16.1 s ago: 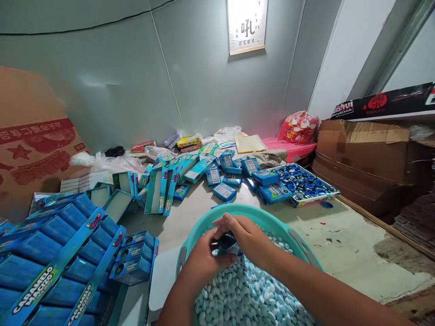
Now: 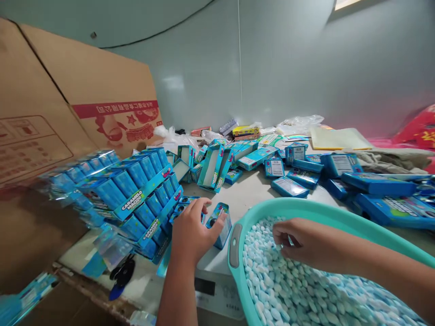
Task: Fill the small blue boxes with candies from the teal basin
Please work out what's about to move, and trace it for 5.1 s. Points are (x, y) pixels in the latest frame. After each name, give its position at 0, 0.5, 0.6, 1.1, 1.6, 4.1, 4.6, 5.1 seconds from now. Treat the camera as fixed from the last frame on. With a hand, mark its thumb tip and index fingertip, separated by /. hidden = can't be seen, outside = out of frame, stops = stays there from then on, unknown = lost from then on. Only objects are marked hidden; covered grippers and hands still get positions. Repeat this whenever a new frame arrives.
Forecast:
small blue candy box: (220, 225) (223, 223) (223, 223) (223, 223) (223, 223) hidden hidden (192, 222)
small blue candy box: (382, 185) (382, 185) (382, 185) (382, 185) (382, 185) (390, 176) (427, 191) (291, 232)
left hand: (221, 213)/(212, 205) (206, 203)/(205, 205) (205, 205)/(201, 204) (201, 197)/(196, 198) (198, 196)/(194, 199) unknown
right hand: (286, 251)/(283, 249) (278, 267)/(264, 241) (287, 278)/(266, 245) (287, 243)/(279, 245) (297, 277)/(274, 246) (376, 196)/(417, 179) outside (284, 211)/(270, 195)

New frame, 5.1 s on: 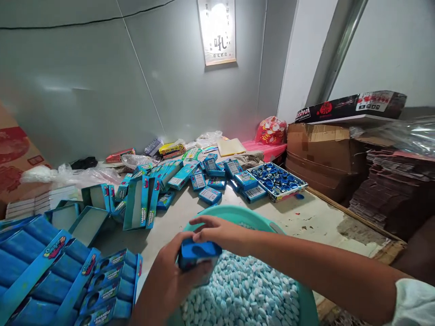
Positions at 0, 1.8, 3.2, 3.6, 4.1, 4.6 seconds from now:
small blue candy box: (199, 258) (191, 233) (209, 245) (206, 247) (209, 245) (207, 242)
handful of blue and white candies: hidden hidden (215, 227) (213, 230) (212, 233) (209, 236)
left hand: (207, 255)/(194, 236) (198, 230)/(191, 224) (214, 249)/(213, 237) (213, 249)/(215, 240) (212, 248)/(215, 236) (211, 244)/(206, 227)
right hand: (192, 244)/(187, 226) (212, 298)/(201, 266) (212, 213)/(219, 213) (214, 208)/(215, 216) (213, 206)/(211, 223) (210, 215)/(209, 230)

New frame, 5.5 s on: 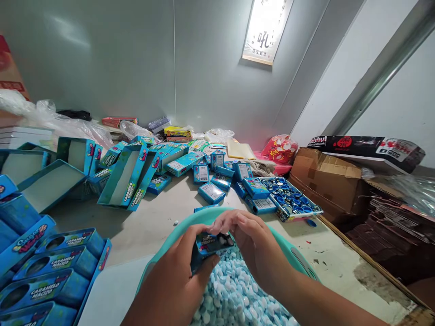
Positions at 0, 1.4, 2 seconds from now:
small blue candy box: (211, 246) (202, 240) (198, 238)
left hand: (212, 251)/(211, 231) (205, 241)/(199, 224) (205, 235)/(194, 221)
right hand: (234, 213)/(223, 233) (216, 223)/(217, 219) (225, 217)/(218, 222)

